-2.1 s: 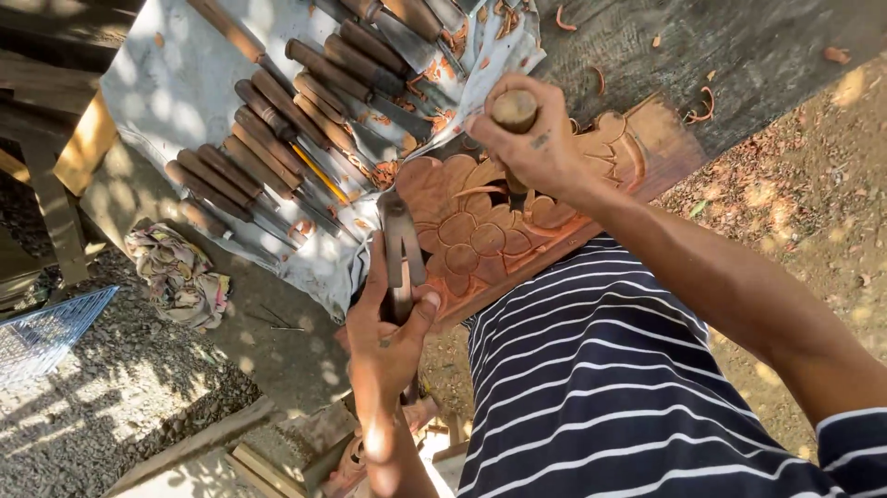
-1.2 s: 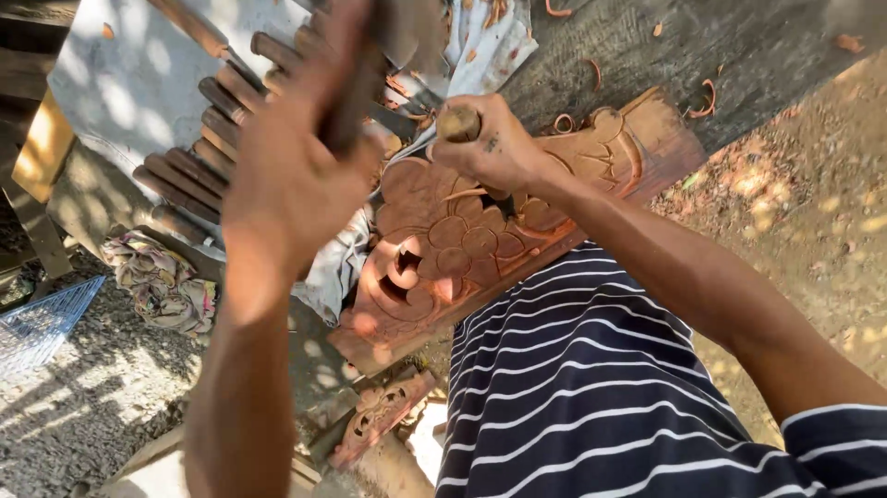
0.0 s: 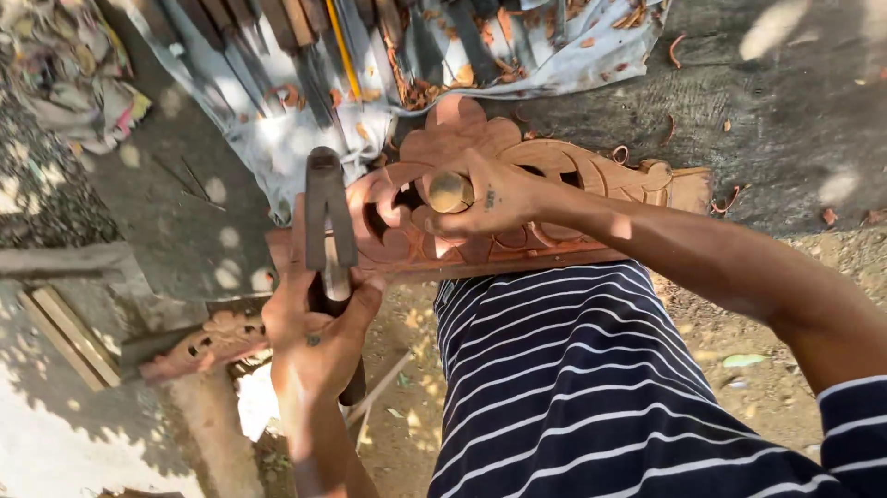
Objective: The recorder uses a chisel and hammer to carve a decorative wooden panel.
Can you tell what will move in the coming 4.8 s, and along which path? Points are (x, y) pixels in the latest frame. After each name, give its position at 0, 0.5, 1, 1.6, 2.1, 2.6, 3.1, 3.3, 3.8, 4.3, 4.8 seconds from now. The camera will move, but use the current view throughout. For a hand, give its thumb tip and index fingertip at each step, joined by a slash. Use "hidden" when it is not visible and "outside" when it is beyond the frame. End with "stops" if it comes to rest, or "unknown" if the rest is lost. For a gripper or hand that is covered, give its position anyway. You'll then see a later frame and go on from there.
claw hammer with dark handle: (333, 256) (297, 291) (369, 265) (412, 166) (425, 63) outside (528, 86) outside (557, 35) (618, 98) (654, 92)
wooden-handled carving chisel: (452, 198) (423, 204) (419, 213) (483, 160) (511, 127) (526, 122) (551, 152) (549, 118) (576, 133) (570, 180) (603, 178)
left hand: (377, 285)/(320, 212) (352, 316)/(324, 293) (371, 299)/(343, 232) (371, 183)/(354, 117) (407, 132)/(429, 17) (475, 19)/outside (482, 132)/outside (481, 59)/outside (500, 129)/(571, 12) (556, 133)/(646, 7) (605, 169)/(692, 40)
right hand: (428, 225)/(452, 219) (413, 237)/(434, 223) (415, 254)/(399, 233) (437, 169)/(446, 160) (465, 127)/(470, 113) (485, 112)/(495, 112) (516, 103)/(523, 71) (516, 102)/(515, 88) (539, 107)/(547, 93) (561, 113)/(560, 124) (620, 112)/(624, 134)

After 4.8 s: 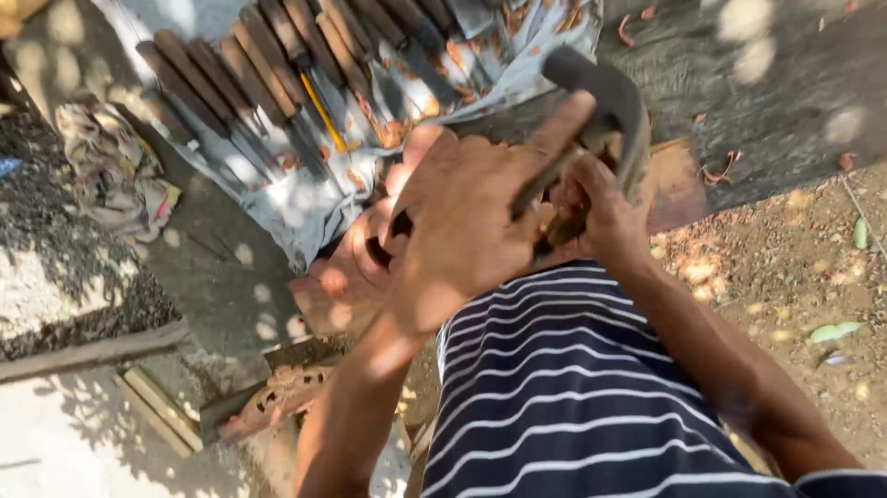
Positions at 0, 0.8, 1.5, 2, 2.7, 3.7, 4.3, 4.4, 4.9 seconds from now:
claw hammer with dark handle: (568, 145) (281, 290) (270, 268) (370, 304) (384, 348) (383, 371) (356, 375) (364, 370) (390, 418)
wooden-handled carving chisel: (571, 208) (422, 218) (411, 226) (433, 268) (416, 294) (432, 292) (573, 147) (525, 213) (442, 370)
left hand: (547, 209)/(583, 106) (328, 320)/(243, 261) (306, 287)/(285, 267) (355, 318)/(320, 276) (384, 360)/(358, 344) (406, 368)/(387, 353) (384, 371)/(373, 364) (388, 367)/(375, 356) (411, 400)/(404, 398)
right hand: (575, 149)/(581, 167) (401, 235)/(414, 229) (387, 257)/(394, 242) (396, 282)/(394, 276) (395, 320)/(400, 306) (415, 331)/(432, 316) (535, 171)/(551, 154) (515, 219)/(508, 194) (428, 440)/(452, 400)

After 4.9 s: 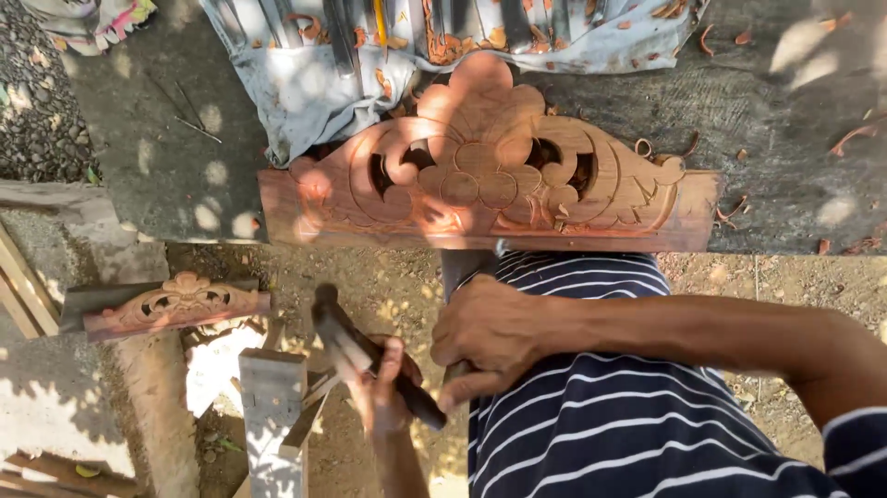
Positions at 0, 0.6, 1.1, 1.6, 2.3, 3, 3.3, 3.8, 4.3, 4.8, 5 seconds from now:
claw hammer with dark handle: (367, 357) (369, 420) (417, 393) (397, 440) (428, 361) (386, 373) (397, 304) (545, 207) (571, 194) (660, 288) (745, 247)
wooden-handled carving chisel: (475, 318) (439, 301) (434, 305) (434, 296) (432, 282) (481, 317) (553, 284) (819, 353) outside outside outside
left hand: (398, 343)/(388, 338) (404, 397)/(402, 405) (431, 401)/(432, 407) (448, 388)/(449, 391) (446, 368)/(443, 362) (416, 360)/(411, 359) (428, 306)/(418, 308) (546, 240)/(510, 218) (594, 226)/(563, 201) (699, 294)/(661, 256) (780, 261)/(750, 231)
right hand: (446, 393)/(474, 355) (403, 348)/(439, 342) (400, 341)/(436, 344) (393, 334)/(434, 337) (391, 326)/(431, 317) (409, 335)/(453, 359) (522, 310)/(547, 254) (785, 357)/(801, 327) outside outside outside

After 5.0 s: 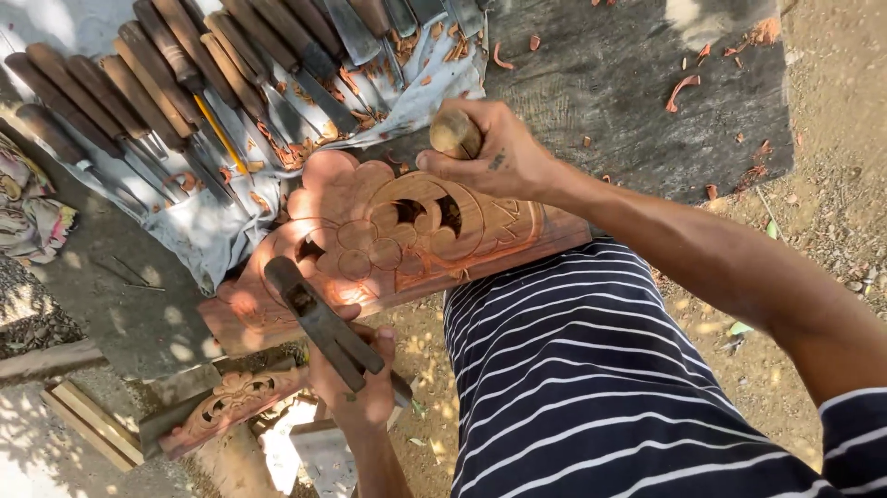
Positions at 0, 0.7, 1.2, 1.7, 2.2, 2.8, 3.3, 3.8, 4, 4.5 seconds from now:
claw hammer with dark handle: (333, 335) (371, 148) (518, 75) outside (394, 92) (217, 230) (261, 200) (456, 103) outside (692, 4)
wooden-handled carving chisel: (468, 145) (477, 146) (557, 143) (597, 107) (487, 134) (376, 193) (388, 182) (519, 145) (558, 113) (629, 115)
left hand: (368, 329)/(351, 314) (384, 180)/(354, 160) (486, 81)/(479, 37) outside (422, 127)/(402, 100) (282, 240)/(253, 228) (316, 211)/(296, 186) (425, 150)/(422, 105) (488, 18)/outside (643, 35)/outside
right hand: (421, 167)/(447, 158) (445, 167)/(455, 156) (510, 124)/(512, 104) (563, 83)/(577, 81) (455, 155)/(462, 140) (365, 219)/(361, 208) (377, 206)/(374, 194) (469, 124)/(480, 114) (524, 85)/(534, 88) (617, 71)/(635, 75)

